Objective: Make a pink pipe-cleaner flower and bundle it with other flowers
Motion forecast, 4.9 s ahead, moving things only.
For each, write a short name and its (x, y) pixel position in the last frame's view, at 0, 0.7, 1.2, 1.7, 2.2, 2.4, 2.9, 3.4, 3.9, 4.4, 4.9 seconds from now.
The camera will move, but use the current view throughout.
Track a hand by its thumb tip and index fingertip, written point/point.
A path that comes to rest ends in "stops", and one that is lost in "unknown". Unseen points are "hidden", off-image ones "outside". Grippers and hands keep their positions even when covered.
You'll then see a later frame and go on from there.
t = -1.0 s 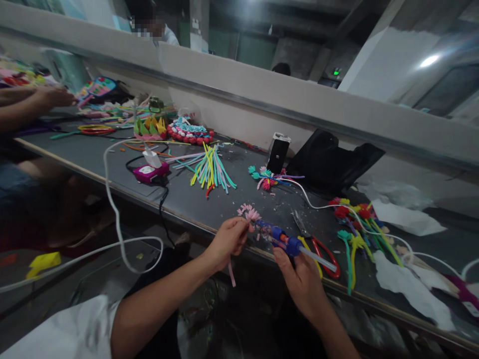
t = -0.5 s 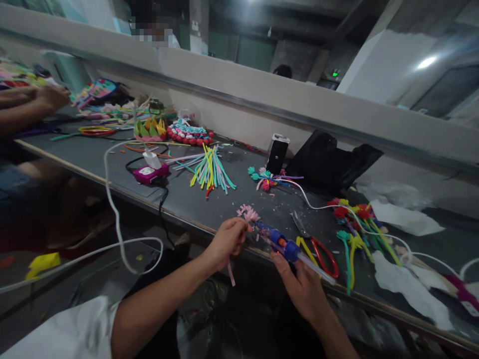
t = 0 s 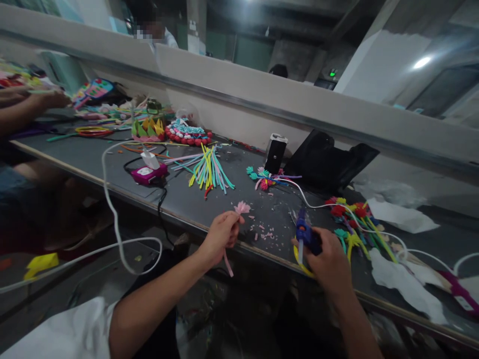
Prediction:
pink pipe-cleaner flower: (239, 212) (228, 209) (221, 206) (223, 207) (236, 213) (239, 211) (244, 215) (248, 218) (241, 213) (239, 213) (244, 216)
blue hot glue gun: (305, 234) (300, 241) (309, 249) stops
small pink pipe-cleaner petal: hidden hidden hidden (264, 209) (252, 223) (252, 224) (259, 230) (259, 233) hidden hidden hidden
left hand: (241, 216)/(241, 224) (229, 213)/(230, 220) (223, 211)/(224, 219) (225, 211)/(226, 218) (247, 223)/(246, 224) (252, 227)/(251, 224) (258, 231)/(256, 230) (259, 236)/(258, 236) (249, 227)/(249, 225) (249, 226)/(248, 226) (254, 227)/(254, 226)
right hand: (297, 241)/(308, 232) (300, 232)/(308, 226) (255, 209)/(252, 212) (270, 205)/(267, 204) (263, 217)/(262, 216) (263, 221)/(262, 218) (265, 225)/(267, 220) (266, 228)/(264, 224) (278, 219)/(276, 216) (265, 223)/(264, 226) (263, 226)/(261, 228)

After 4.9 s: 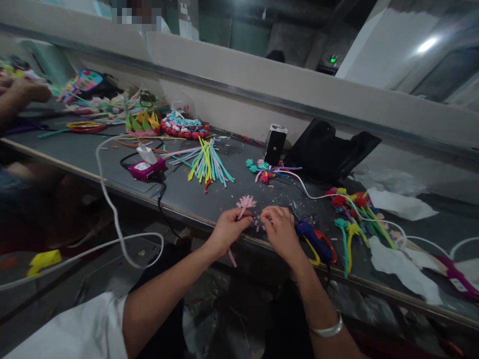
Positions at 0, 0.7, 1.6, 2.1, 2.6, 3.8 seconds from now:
pink pipe-cleaner flower: (244, 208) (241, 206) (248, 211) (252, 214) (253, 215) (256, 216)
left hand: (254, 219)/(254, 218) (255, 214)/(248, 219) (250, 211)/(252, 223) (251, 216)/(255, 226) (254, 219)/(258, 228) (255, 221)/(258, 229)
right hand: (263, 218)/(261, 220) (276, 220)/(270, 200) (265, 215)/(266, 220) (259, 219)/(260, 221) (260, 218)/(261, 220) (263, 217)/(263, 218)

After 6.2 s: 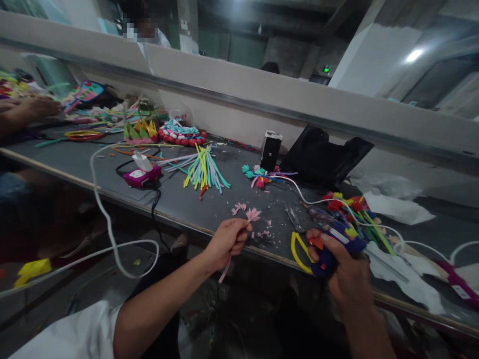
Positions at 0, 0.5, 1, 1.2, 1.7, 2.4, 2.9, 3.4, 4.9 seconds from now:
blue hot glue gun: (338, 245) (288, 245) (287, 246) (287, 246) (287, 246) (288, 247) (289, 248) (287, 247) (302, 249)
right hand: (323, 234)/(319, 233) (275, 245)/(283, 228) (272, 245)/(278, 232) (271, 245)/(278, 234) (272, 245)/(277, 236) (271, 245)/(278, 237) (273, 246)/(278, 237) (270, 245)/(277, 239) (284, 246)/(299, 226)

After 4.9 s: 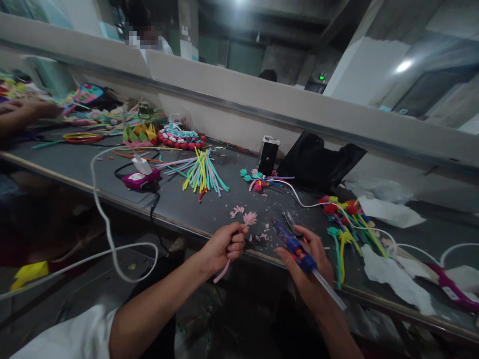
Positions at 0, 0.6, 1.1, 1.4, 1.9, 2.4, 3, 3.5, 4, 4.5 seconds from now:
pink pipe-cleaner flower: (249, 222) (235, 213) (233, 216) (235, 218) (223, 211) (224, 214) (227, 215) (239, 217) (249, 222) (250, 225)
blue hot glue gun: (299, 251) (302, 239) (300, 241) (303, 248) stops
small pink pipe-cleaner petal: hidden hidden hidden hidden hidden hidden (246, 209) (259, 219) (257, 224) (254, 223)
left hand: (245, 228)/(244, 232) (234, 218)/(233, 225) (231, 222)/(230, 227) (233, 224)/(233, 230) (222, 216)/(222, 222) (223, 218)/(223, 224) (226, 219)/(226, 225) (238, 222)/(239, 228) (247, 227)/(248, 233) (250, 230)/(249, 237)
right hand: (282, 249)/(296, 229) (293, 240)/(313, 225) (293, 233)/(302, 223) (246, 220)/(244, 218) (270, 206)/(266, 198) (246, 209)/(245, 212) (250, 211)/(248, 213) (262, 221)/(259, 216) (263, 225)/(261, 223) (258, 224)/(256, 223)

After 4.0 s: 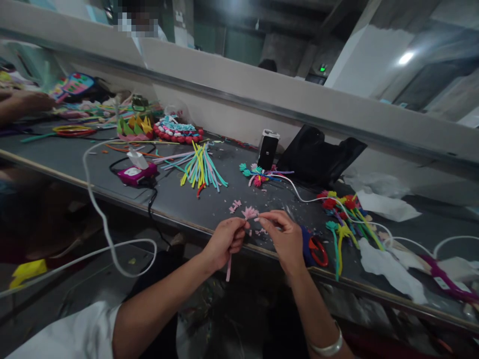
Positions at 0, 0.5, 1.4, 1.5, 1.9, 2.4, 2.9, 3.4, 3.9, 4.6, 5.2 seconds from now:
pink pipe-cleaner flower: (249, 217) (249, 220) (248, 221) (247, 219) (230, 210) (222, 209) (226, 209) (247, 215) stops
small pink pipe-cleaner petal: hidden hidden hidden hidden hidden hidden (243, 207) (250, 223) (254, 226) stops
left hand: (246, 223)/(247, 228) (249, 225)/(249, 232) (248, 226)/(248, 233) (246, 225)/(247, 232) (230, 216)/(231, 221) (220, 213)/(223, 220) (226, 214)/(228, 220) (245, 221)/(246, 226) (258, 226)/(248, 230) stops
right hand: (262, 220)/(260, 218) (257, 219)/(256, 218) (256, 218)/(254, 217) (257, 217)/(255, 213) (253, 204)/(250, 201) (236, 207)/(235, 205) (247, 209)/(244, 210) (255, 226)/(252, 228) (260, 229)/(256, 230) stops

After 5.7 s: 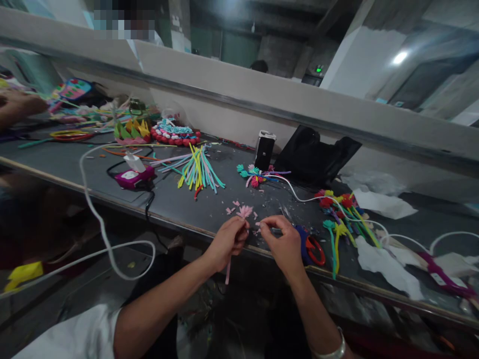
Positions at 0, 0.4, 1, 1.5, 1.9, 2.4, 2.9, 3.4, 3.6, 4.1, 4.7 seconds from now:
pink pipe-cleaner flower: (244, 216) (248, 220) (250, 222) (251, 222) (251, 223) (269, 232) (279, 216) (262, 210) (254, 204) (231, 196) (234, 209)
left hand: (248, 219)/(247, 228) (245, 225)/(244, 231) (248, 229)/(244, 236) (250, 230)/(243, 238) (250, 231)/(250, 238) (272, 241)/(273, 242) (282, 224)/(278, 226) (265, 215)/(262, 213) (256, 206)/(253, 206) (233, 198)/(232, 198) (234, 212)/(234, 212)
right hand: (265, 225)/(262, 227) (266, 223)/(263, 225) (259, 225)/(257, 227) (261, 224)/(259, 228) (260, 225)/(262, 224) (284, 243)/(280, 232) (276, 229)/(274, 214) (274, 235)/(264, 245) (275, 242)/(267, 254) (277, 242)/(272, 235) (244, 238)/(239, 251)

